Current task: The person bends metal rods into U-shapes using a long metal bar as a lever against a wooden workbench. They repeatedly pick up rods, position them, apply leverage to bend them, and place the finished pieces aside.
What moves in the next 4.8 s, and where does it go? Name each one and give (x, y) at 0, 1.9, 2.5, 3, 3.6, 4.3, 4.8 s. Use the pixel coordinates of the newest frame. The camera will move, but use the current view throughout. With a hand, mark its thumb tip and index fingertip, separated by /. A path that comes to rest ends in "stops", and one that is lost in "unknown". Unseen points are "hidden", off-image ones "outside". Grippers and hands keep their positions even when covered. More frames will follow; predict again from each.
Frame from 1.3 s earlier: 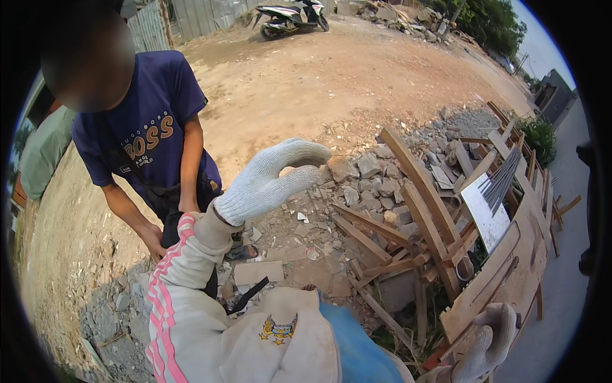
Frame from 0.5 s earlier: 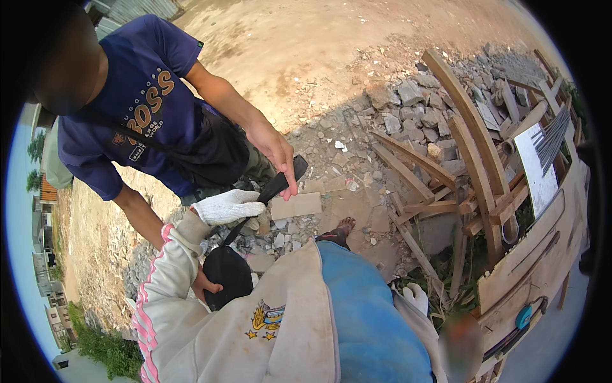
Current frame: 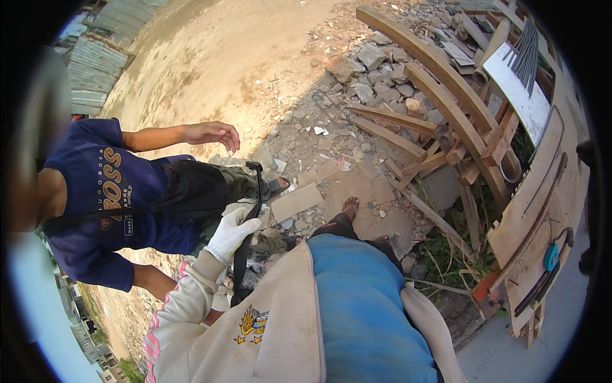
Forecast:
left hand: (258, 224)/(259, 211) (320, 176)/(314, 177) (310, 158)/(309, 164) (394, 252)/(396, 251) (407, 270)/(416, 264) (422, 290)/(430, 281) (428, 313)/(437, 305)
right hand: (407, 310)/(408, 307) (433, 376)/(438, 361) (465, 357)/(458, 338) (424, 267)/(424, 251) (428, 271)/(429, 253) (438, 291)/(442, 275) (450, 300)/(451, 284)

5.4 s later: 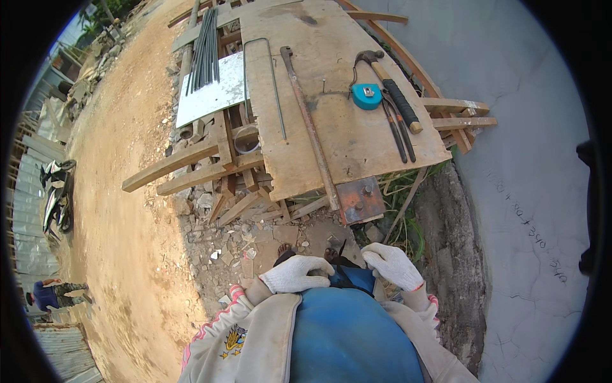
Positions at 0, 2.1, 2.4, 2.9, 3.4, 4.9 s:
bent steel rod: (264, 86) (229, 171) (203, 170) (246, 145) (343, 167) (347, 162)
long rusty metal lever bar: (309, 124) (309, 124) (300, 103) (311, 90) (412, 201) (394, 174)
left hand: (329, 283)/(331, 274) (153, 110)/(163, 98) (120, 112)/(127, 97) (198, 70)/(209, 66) (328, 82)/(335, 86) (359, 144)/(352, 110)
right hand: (365, 256)/(362, 252) (329, 210)/(333, 201) (311, 142)/(326, 138) (329, 157)/(349, 154) (377, 260)/(389, 258) (372, 233)/(380, 239)

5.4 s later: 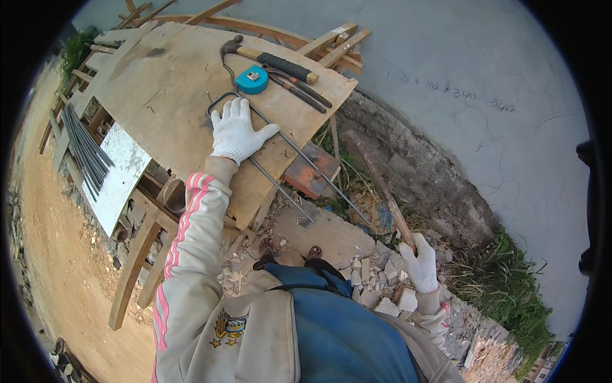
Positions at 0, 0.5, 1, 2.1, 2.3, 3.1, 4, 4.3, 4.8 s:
bent steel rod: (274, 158) (278, 158) (276, 159) (273, 159) (270, 157) (278, 152) (286, 147) stops
long rusty metal lever bar: (387, 196) (401, 202) (397, 172) (392, 182) (393, 196) (385, 238) (389, 240) (388, 237) (371, 250)
left hand: (275, 127)/(242, 99) (271, 125)/(238, 99) (270, 125)/(237, 99) (269, 124)/(238, 95) (271, 124)/(239, 95) (281, 123)/(246, 94) (278, 120)/(249, 90) stops
right hand: (400, 245)/(408, 242) (418, 216)/(432, 214) (411, 179)/(424, 169) (453, 187)/(461, 190) (454, 214)/(461, 220) (424, 303)/(430, 307) (422, 306)/(432, 311) (424, 305)/(436, 311) (395, 321)/(405, 328)

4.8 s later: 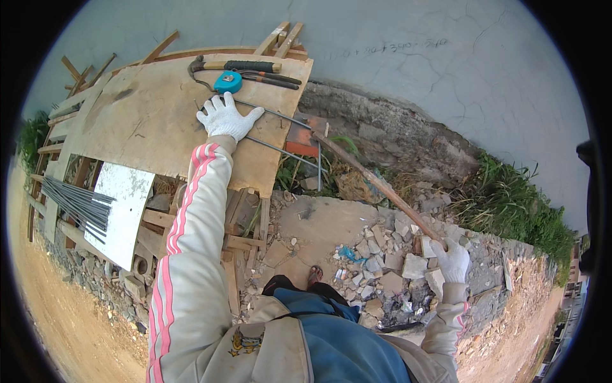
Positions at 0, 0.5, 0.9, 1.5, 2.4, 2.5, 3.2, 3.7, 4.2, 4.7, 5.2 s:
bent steel rod: (271, 130) (272, 127) (272, 127) (269, 126) (271, 126) (271, 127) (255, 133) (269, 120) (259, 131) (261, 128) (264, 130)
long rusty metal lever bar: (381, 186) (381, 197) (386, 190) (382, 200) (365, 221) (366, 214) (348, 178) (352, 148) (345, 137) stops
left hand: (260, 111)/(225, 93) (262, 110)/(228, 93) (262, 110)/(228, 92) (263, 110)/(229, 92) (263, 110)/(229, 93) (263, 110)/(229, 94) (243, 114)/(241, 103) (238, 101)/(239, 94) (234, 141)/(233, 137) (251, 130)/(237, 117) (266, 114)/(235, 98)
right hand: (431, 243)/(443, 248) (421, 263)/(433, 271) (435, 253)/(447, 259) (424, 269)/(435, 277) (383, 297)/(396, 311) (388, 291)/(400, 300) (334, 186)/(335, 193) (332, 154)/(332, 160) (330, 140)/(331, 142) stops

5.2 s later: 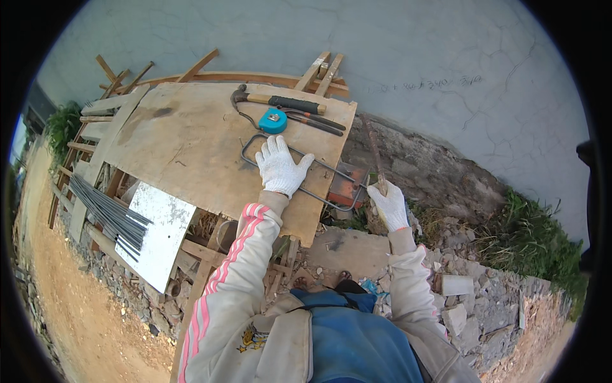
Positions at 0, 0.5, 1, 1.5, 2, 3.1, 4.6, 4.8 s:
long rusty metal lever bar: (382, 182) (411, 206) (421, 182) (414, 166) (419, 172) (407, 243) (383, 270) (388, 269)
left hand: (309, 157)/(278, 136) (302, 156)/(264, 136) (302, 155)/(264, 137) (302, 156)/(265, 138) (300, 156)/(261, 137) (312, 151)/(273, 132) (313, 146)/(276, 128) (317, 150)/(280, 128)
right hand: (368, 188)/(372, 193) (411, 213)/(412, 211) (415, 188)/(421, 185) (407, 175)/(415, 168) (407, 182)/(417, 174) (398, 234)/(404, 243) (393, 358)/(393, 362) (393, 359)/(392, 364)

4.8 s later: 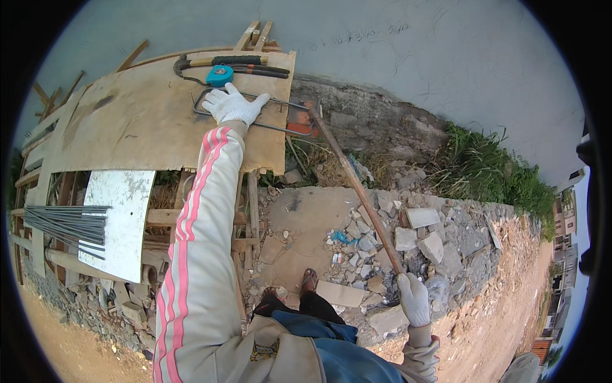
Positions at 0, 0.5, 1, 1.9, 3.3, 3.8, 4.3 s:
bent steel rod: (258, 113) (259, 113) (258, 114) (257, 109) (238, 136) (274, 77) (292, 167)
long rusty metal lever bar: (361, 191) (363, 200) (354, 200) (288, 213) (325, 116) (343, 87) (330, 113)
left hand: (265, 97)/(225, 85) (265, 97)/(224, 86) (265, 98)/(225, 86) (264, 119)/(248, 100) (187, 105)/(180, 107) (202, 40)/(202, 25) (293, 246)/(287, 240)
right hand: (400, 278)/(400, 286) (399, 280)/(400, 285) (386, 293)/(385, 301) (249, 301)/(253, 310) (309, 108)/(311, 115) (334, 96)/(334, 98) (324, 123)/(327, 123)

